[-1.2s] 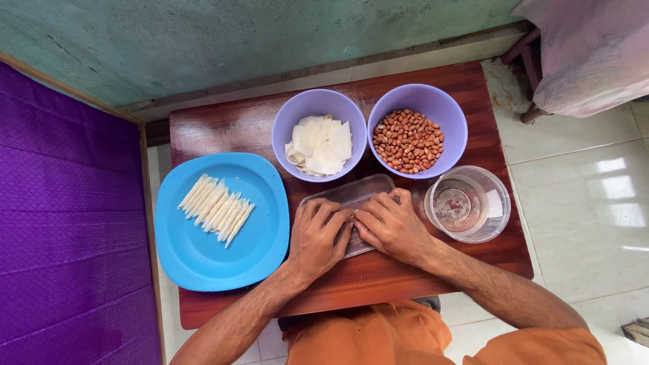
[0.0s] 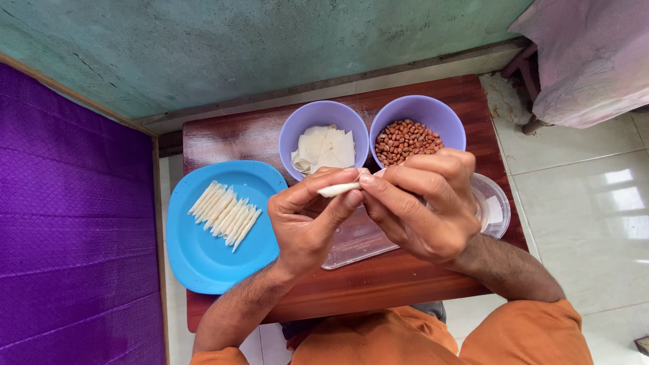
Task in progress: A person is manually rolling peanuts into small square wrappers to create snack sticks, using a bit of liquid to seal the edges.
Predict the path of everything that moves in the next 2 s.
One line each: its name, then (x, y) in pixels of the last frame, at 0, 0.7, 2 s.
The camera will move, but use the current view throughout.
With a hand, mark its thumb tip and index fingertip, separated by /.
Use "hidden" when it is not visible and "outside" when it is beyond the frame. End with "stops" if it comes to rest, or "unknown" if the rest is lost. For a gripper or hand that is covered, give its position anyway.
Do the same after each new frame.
rolled white peanut snack stick: (343, 189) (345, 176) (347, 173)
left hand: (359, 196)/(353, 174) (354, 184)/(333, 165) (349, 184)/(329, 149)
right hand: (365, 192)/(365, 178) (362, 182)/(364, 174) (371, 188)/(387, 149)

